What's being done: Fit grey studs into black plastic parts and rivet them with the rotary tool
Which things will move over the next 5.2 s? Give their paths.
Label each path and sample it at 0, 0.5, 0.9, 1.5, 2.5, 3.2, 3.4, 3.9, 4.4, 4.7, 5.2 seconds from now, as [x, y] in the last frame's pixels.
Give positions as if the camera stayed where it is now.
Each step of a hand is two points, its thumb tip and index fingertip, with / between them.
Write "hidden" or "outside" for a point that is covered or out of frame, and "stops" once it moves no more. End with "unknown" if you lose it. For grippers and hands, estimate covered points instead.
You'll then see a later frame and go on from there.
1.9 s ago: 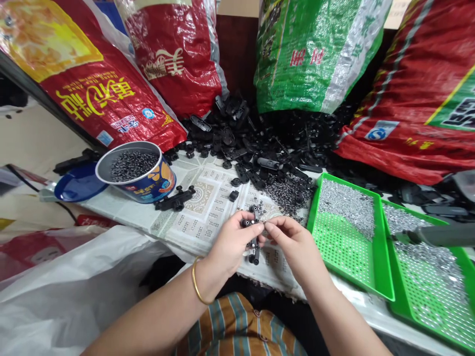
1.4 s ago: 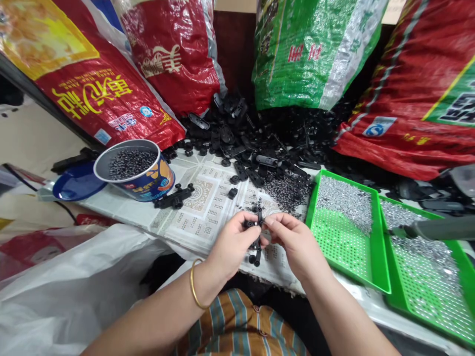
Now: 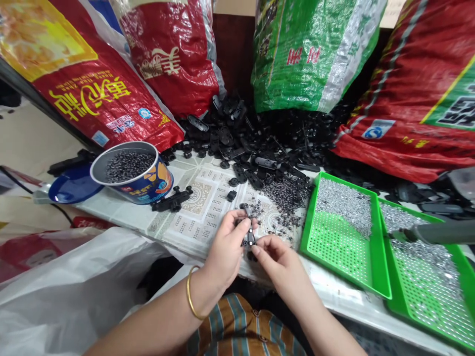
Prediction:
black plastic linkage with round-tipped arms: [249, 235] [237, 228] [241, 224] [244, 228] [248, 226] [250, 225] [251, 227] [269, 245] [281, 244] [298, 255] [284, 244]
black plastic oblong housing: [266, 163] [266, 163] [266, 163] [266, 163] [266, 163] [266, 163] [266, 163] [266, 163] [266, 163] [272, 158] [259, 218]
left hand: [251, 222]/[250, 218] [242, 224]/[243, 224] [252, 224]/[250, 220] [256, 228]/[254, 225] [253, 227]/[255, 224] [257, 236]/[260, 226] [258, 235]/[260, 227] [268, 253]/[276, 249] [265, 166]/[271, 163] [264, 161]/[268, 159] [271, 225]/[267, 211]
right hand: [255, 244]/[260, 250] [269, 212]/[265, 211] [265, 224]/[265, 224] [266, 235]/[261, 236] [260, 233]/[263, 239] [261, 235]/[264, 241] [262, 237]/[265, 244] [273, 223]/[261, 219] [282, 227]/[277, 222] [293, 234]/[291, 228] [282, 232]/[282, 226]

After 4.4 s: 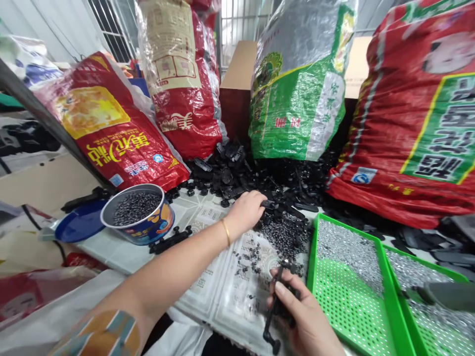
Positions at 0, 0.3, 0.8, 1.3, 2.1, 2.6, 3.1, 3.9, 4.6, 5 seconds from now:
black plastic linkage with round-tipped arms: [279, 303] [298, 319] [283, 303] [274, 320] [279, 321] [275, 319] [274, 316] [262, 306] [270, 304] [267, 298]
black plastic oblong housing: [268, 205] [269, 200] [255, 268] [249, 270] [256, 278] [257, 300] [257, 300] [252, 295] [257, 296] [257, 291]
left hand: [262, 209]/[267, 205] [261, 202]/[265, 200] [268, 278]/[264, 260] [267, 285]/[258, 269] [257, 282]/[256, 265] [259, 290]/[267, 284] [264, 298]/[266, 293] [256, 284]/[262, 282] [260, 281]/[266, 283] [262, 278]/[266, 280]
right hand: [278, 282]/[274, 274] [290, 291]/[289, 281] [279, 287]/[279, 278] [270, 301]/[268, 302] [274, 294]/[274, 294] [270, 288]/[268, 292] [264, 288]/[264, 292] [260, 293]/[264, 282] [264, 291]/[269, 283] [264, 285]/[270, 279]

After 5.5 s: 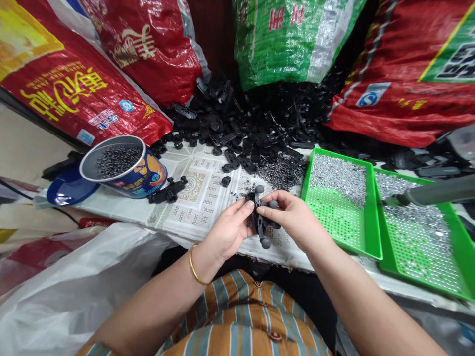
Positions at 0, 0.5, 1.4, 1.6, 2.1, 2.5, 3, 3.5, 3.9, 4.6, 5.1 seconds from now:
black plastic linkage with round-tipped arms: [260, 217] [259, 220] [249, 227] [249, 226] [239, 212] [253, 207] [248, 210] [245, 211] [243, 208] [249, 206] [253, 206]
black plastic oblong housing: [252, 213] [253, 216] [244, 215] [243, 215] [237, 205] [250, 203] [243, 204] [244, 210] [244, 209] [249, 207] [253, 207]
flat black plastic cover plate: hidden hidden hidden hidden [297, 137] [270, 192] [269, 204] [247, 207] [245, 205] [249, 203] [253, 203]
left hand: [255, 204]/[259, 201] [254, 206]/[260, 204] [254, 217]/[245, 198] [252, 215]/[240, 200] [243, 202]/[234, 193] [254, 200]/[247, 188] [250, 202]/[239, 189] [246, 205]/[235, 189] [244, 202]/[234, 192] [243, 200]/[239, 195] [246, 202]/[242, 196]
right hand: [258, 209]/[262, 203] [259, 213]/[265, 206] [269, 195]/[264, 192] [303, 146]/[301, 147] [301, 141]/[298, 139] [279, 204]/[263, 193] [278, 209]/[278, 205] [258, 212]/[267, 209] [259, 213]/[265, 220] [262, 209]/[262, 209] [272, 206]/[268, 208]

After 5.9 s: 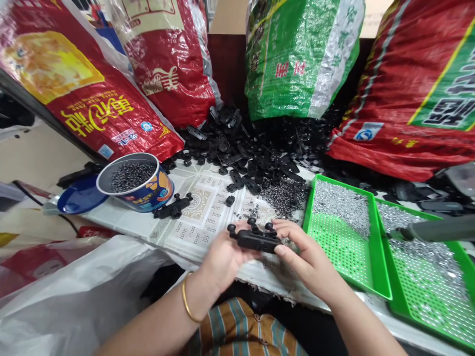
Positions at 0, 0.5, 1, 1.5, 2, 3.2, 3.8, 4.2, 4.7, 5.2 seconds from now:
black plastic linkage with round-tipped arms: [254, 233] [261, 236] [264, 240] [264, 240] [263, 241] [291, 262] [290, 263] [287, 256] stops
black plastic oblong housing: [257, 240] [261, 242] [264, 246] [264, 245] [263, 246] [291, 270] [292, 263] [289, 255] stops
flat black plastic cover plate: [258, 243] [262, 245] [265, 249] [265, 248] [264, 249] [293, 273] [294, 262] [290, 254] stops
grey electric rotary tool: [441, 230] [441, 230] [441, 230] [441, 230] [441, 230] [441, 230] outside outside [457, 220] outside
left hand: [242, 225]/[249, 225] [248, 242]/[247, 237] [252, 251]/[248, 248] [252, 252]/[249, 248] [253, 251]/[246, 253] [298, 277]/[281, 272] [302, 257]/[292, 257] [295, 250]/[288, 253] stops
right hand: [277, 248]/[274, 242] [277, 254]/[278, 243] [283, 254]/[282, 247] [283, 251]/[283, 244] [281, 250]/[279, 247] [371, 265]/[375, 255] outside outside/[425, 223] [415, 219]/[384, 208] outside/[423, 218]

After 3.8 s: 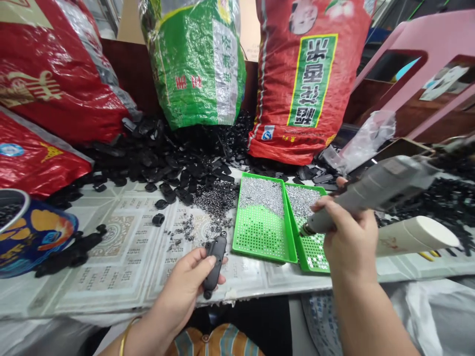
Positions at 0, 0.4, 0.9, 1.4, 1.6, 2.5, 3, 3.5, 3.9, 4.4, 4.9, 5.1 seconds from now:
black plastic linkage with round-tipped arms: [212, 266] [213, 259] [213, 257] [213, 256] [213, 258] [210, 257] [211, 257] [206, 267] stops
black plastic oblong housing: [214, 265] [215, 258] [215, 256] [215, 255] [214, 256] [212, 257] [213, 257] [208, 267] stops
flat black plastic cover plate: [215, 263] [216, 256] [216, 255] [217, 253] [215, 255] [213, 254] [214, 256] [210, 265] stops
grey electric rotary tool: [371, 193] [310, 207] [282, 195] [278, 210] [247, 221] [179, 239] [263, 235] [291, 196] [284, 193] [271, 210] [224, 217] [215, 221]
left hand: [219, 256]/[217, 258] [218, 251]/[216, 255] [217, 250]/[217, 254] [217, 249]/[215, 255] [217, 249]/[213, 256] [215, 250]/[212, 259] [215, 253]/[213, 251] [213, 248]/[208, 250] [212, 248]/[208, 251] [214, 252]/[210, 251] stops
right hand: [328, 200]/[333, 190] [303, 210]/[286, 199] [280, 198]/[270, 193] [306, 206]/[276, 197] [287, 219]/[258, 210] [238, 252]/[225, 242] [324, 249]/[279, 216] [290, 201]/[276, 193] [283, 197]/[272, 192] [302, 208]/[272, 197] [258, 214]/[236, 207] [252, 221]/[233, 213]

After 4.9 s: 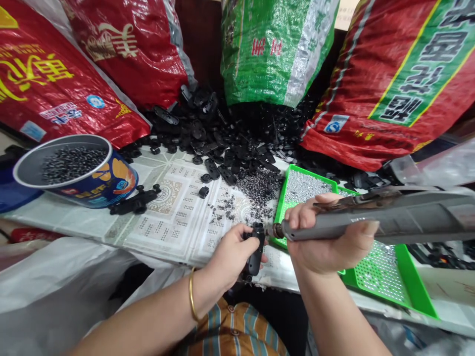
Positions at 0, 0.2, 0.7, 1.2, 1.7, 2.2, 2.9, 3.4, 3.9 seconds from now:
black plastic linkage with round-tipped arms: [253, 248] [253, 249] [252, 250] [265, 240] [298, 234] [262, 223] [260, 224] [260, 230] [258, 231]
black plastic oblong housing: [255, 249] [254, 249] [254, 252] [266, 244] [300, 239] [265, 224] [262, 225] [262, 232] [261, 233]
flat black plastic cover plate: [257, 248] [256, 248] [255, 252] [268, 244] [301, 240] [265, 224] [263, 224] [263, 231] [261, 232]
grey electric rotary tool: [382, 218] [378, 220] [355, 244] [361, 217] [403, 221] [416, 216] [417, 213] [402, 235] [384, 235]
left hand: [261, 238]/[255, 235] [261, 240]/[255, 236] [261, 240]/[256, 235] [273, 236]/[265, 219] [291, 260]/[287, 258] [258, 238]/[255, 241] [252, 234]/[249, 237] [258, 239]/[252, 243] [257, 241]/[252, 245]
right hand: [376, 220]/[324, 202] [365, 226]/[318, 208] [337, 251]/[300, 231] [300, 220]/[305, 212] [318, 220]/[327, 218] [387, 213]/[352, 200] [395, 211]/[355, 198] outside/[361, 208] [421, 239]/[337, 214]

